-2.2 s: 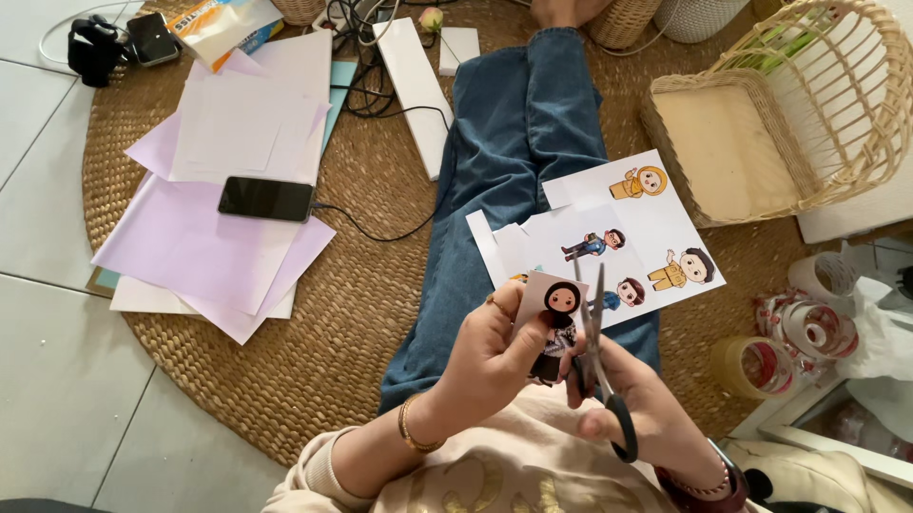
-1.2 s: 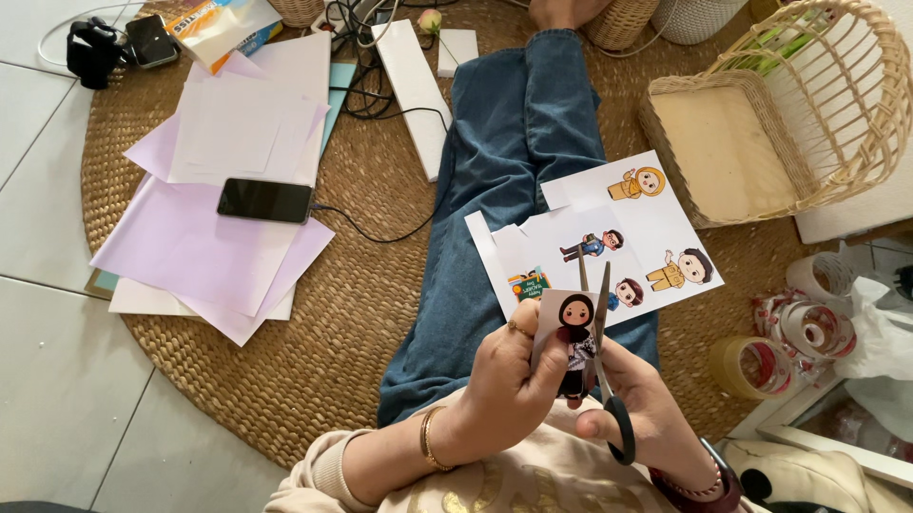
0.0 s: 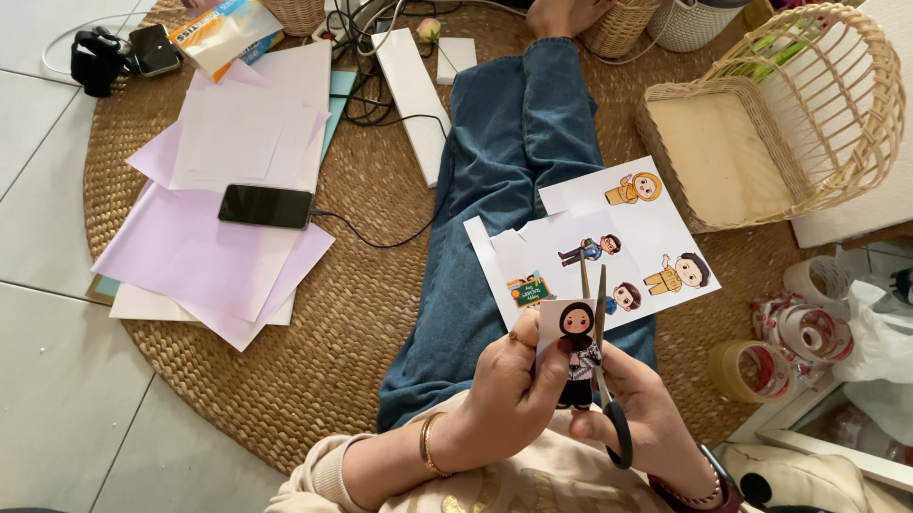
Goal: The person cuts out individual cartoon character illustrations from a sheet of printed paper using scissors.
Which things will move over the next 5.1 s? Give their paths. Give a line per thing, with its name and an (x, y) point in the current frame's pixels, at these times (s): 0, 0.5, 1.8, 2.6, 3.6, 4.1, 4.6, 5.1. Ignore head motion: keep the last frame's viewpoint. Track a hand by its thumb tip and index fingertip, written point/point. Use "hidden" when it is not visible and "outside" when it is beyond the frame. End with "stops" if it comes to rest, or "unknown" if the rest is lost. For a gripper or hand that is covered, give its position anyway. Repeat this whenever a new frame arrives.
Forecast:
black-handled scissors: (598, 373) (597, 374) (595, 375) (595, 380) (593, 381) (593, 383) (587, 389) (588, 390)
paper cutout of girl in black hijab: (573, 355) (574, 357) (566, 363) (554, 368) (550, 368) (545, 371) (536, 379) (536, 382)
left hand: (559, 344)/(563, 341) (556, 346)/(569, 334) (550, 354)/(559, 348) (545, 355)/(568, 366) (536, 353)/(552, 368) (530, 358)/(536, 362) (525, 363)/(517, 374) (524, 365)/(521, 376)
right hand: (573, 424)/(555, 349) (573, 429)/(555, 353) (568, 433)/(562, 379) (570, 447)/(585, 411) (565, 442)/(580, 399) (564, 448)/(571, 394) (569, 461)/(563, 391) (566, 460)/(566, 394)

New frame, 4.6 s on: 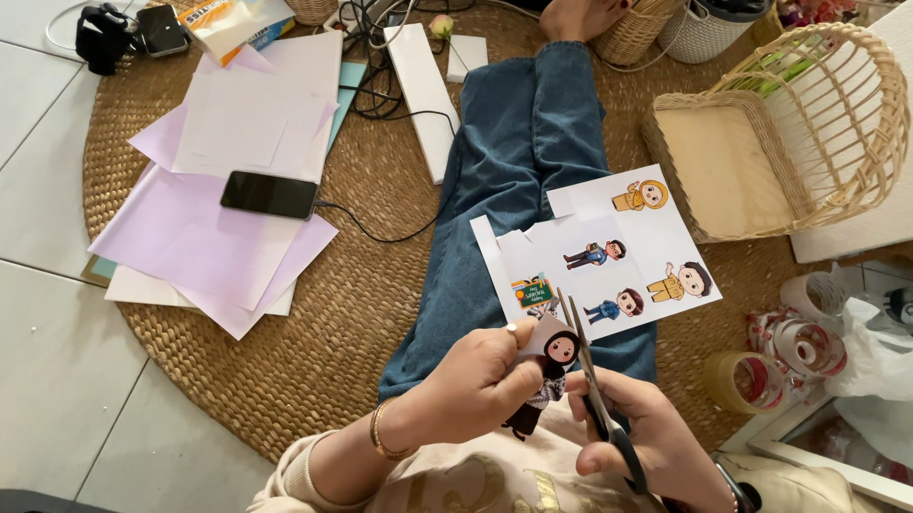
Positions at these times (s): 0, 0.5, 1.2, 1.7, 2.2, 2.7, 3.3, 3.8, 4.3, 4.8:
black-handled scissors: (593, 392) (594, 393) (592, 397) (593, 400) (600, 401) (607, 371) (597, 374) stops
paper cutout of girl in black hijab: (546, 379) (546, 382) (536, 385) (531, 389) (529, 371) (549, 314) (538, 320) (538, 327) stops
left hand: (535, 363)/(527, 374) (534, 365)/(531, 376) (526, 369)/(522, 377) (524, 370)/(515, 377) (531, 356)/(511, 358) (514, 340)/(531, 291) (576, 323)/(574, 329) (580, 326)/(574, 332) stops
right hand: (573, 463)/(567, 393) (570, 462)/(571, 396) (581, 469)/(562, 403) (579, 474)/(563, 410) (580, 470)/(569, 408) (573, 426)/(571, 368) (565, 428)/(563, 367) (567, 435)/(571, 360) stops

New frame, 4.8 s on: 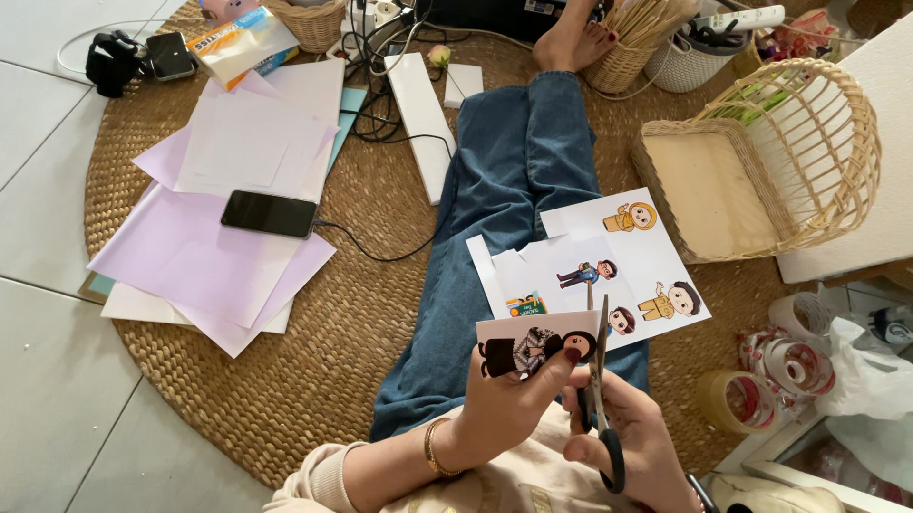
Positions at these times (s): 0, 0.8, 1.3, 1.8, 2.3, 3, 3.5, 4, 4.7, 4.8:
paper cutout of girl in black hijab: (536, 348) (534, 349) (532, 347) (527, 339) (525, 335) (525, 334) (543, 313) (536, 317) stops
left hand: (579, 349)/(574, 351) (572, 356)/(570, 348) (569, 354)/(552, 373) (564, 356)/(550, 366) (557, 358)/(557, 352) (558, 361)/(546, 360) (574, 344)/(577, 345) (569, 350)/(550, 373) (568, 353)/(567, 364) (567, 353)/(552, 371)
right hand: (568, 448)/(570, 384) (568, 463)/(563, 396) (564, 465)/(561, 403) (563, 471)/(560, 409) (572, 473)/(561, 416) (565, 481)/(559, 418) (557, 461)/(561, 406) (557, 467)/(557, 409) (563, 474)/(562, 419) (567, 476)/(563, 419)

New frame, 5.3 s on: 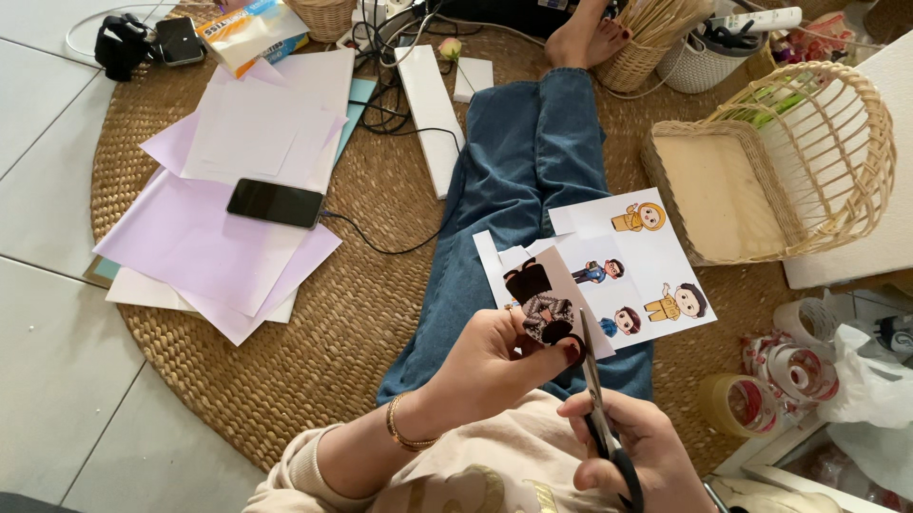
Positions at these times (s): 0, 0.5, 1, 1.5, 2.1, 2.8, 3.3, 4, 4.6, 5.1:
black-handled scissors: (598, 410) (594, 413) (594, 414) (595, 412) (594, 409) (593, 408) (592, 406) (580, 357) (574, 339) (597, 351)
paper cutout of girl in black hijab: (549, 311) (548, 317) (552, 324) (561, 317) (564, 319) (565, 322) (568, 325) (573, 297) (588, 281) (607, 294)
left hand: (575, 350)/(559, 369) (574, 357)/(551, 373) (575, 362)/(546, 379) (567, 352)/(569, 358) (573, 353)/(559, 365) (571, 356)/(549, 369) (570, 361)/(533, 372) (574, 323)/(566, 330) (578, 312)/(558, 270) (598, 325)/(582, 283)
right hand: (573, 476)/(566, 420) (565, 481)/(560, 418) (574, 482)/(565, 426) (572, 482)/(567, 427) (573, 475)/(564, 417) (563, 474)/(564, 421) (583, 474)/(567, 424) (587, 47)/outside (588, 25)/outside (583, 357)/(562, 350)

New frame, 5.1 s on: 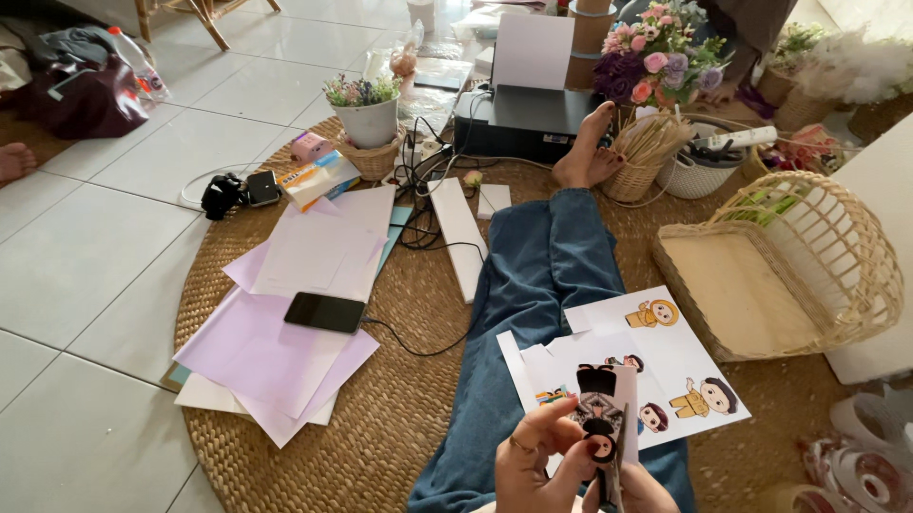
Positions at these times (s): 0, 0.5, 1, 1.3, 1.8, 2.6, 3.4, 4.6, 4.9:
black-handled scissors: (615, 470) (618, 498) (611, 497) (612, 499) (616, 500) (621, 509) outside stops
paper cutout of girl in black hijab: (601, 412) (601, 425) (591, 427) (592, 429) (594, 429) (601, 438) (592, 448) stops
left hand: (596, 442)/(577, 402) (594, 457)/(577, 415) (580, 460)/(565, 421) (582, 464)/(566, 425) (586, 467)/(570, 425) (597, 476)/(576, 433) (591, 456)/(575, 469) stops
right hand: (600, 477)/(580, 469) outside/(591, 505) outside/(581, 508) outside/(579, 504) outside/(582, 506) outside outside outside outside

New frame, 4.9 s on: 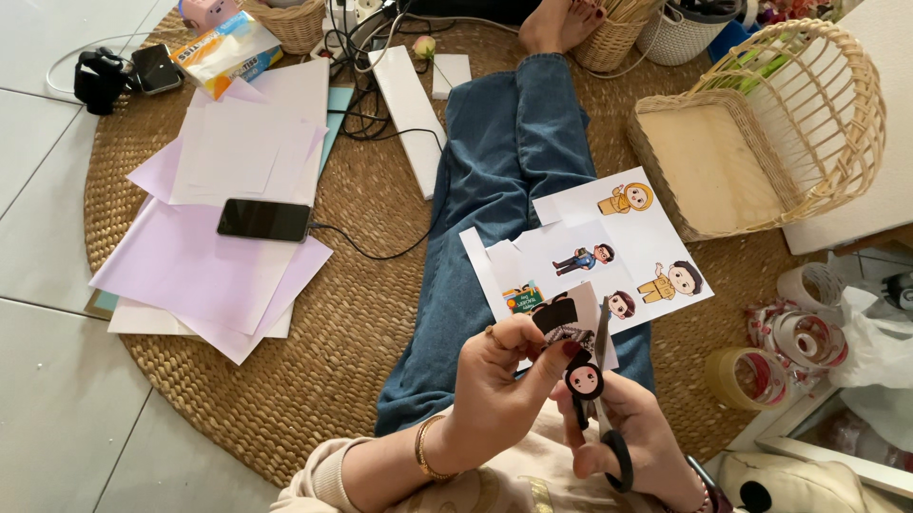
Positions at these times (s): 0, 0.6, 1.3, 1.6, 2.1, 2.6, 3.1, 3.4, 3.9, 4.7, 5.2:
black-handled scissors: (599, 400) (599, 401) (600, 403) (601, 403) (602, 401) (600, 394) (603, 374) (582, 387) stops
paper cutout of girl in black hijab: (571, 336) (570, 340) (569, 340) (570, 340) (573, 344) (570, 343) (562, 337) (549, 334) (555, 346) stops
left hand: (570, 346)/(557, 360) (569, 349)/(560, 361) (569, 352)/(563, 359) (569, 351)/(561, 361) (572, 356)/(564, 363) (571, 355)/(562, 365) (563, 345)/(551, 349) (550, 338)/(534, 347) (559, 349)/(542, 353) stops
right hand: (584, 464)/(560, 397) (559, 460)/(562, 401) (560, 465)/(563, 404) (558, 463)/(562, 404) (579, 467)/(566, 402) (557, 453)/(562, 403) (573, 432)/(573, 386) (558, 458)/(545, 385) (558, 449)/(547, 391) (564, 453)/(551, 397) (568, 456)/(552, 400)

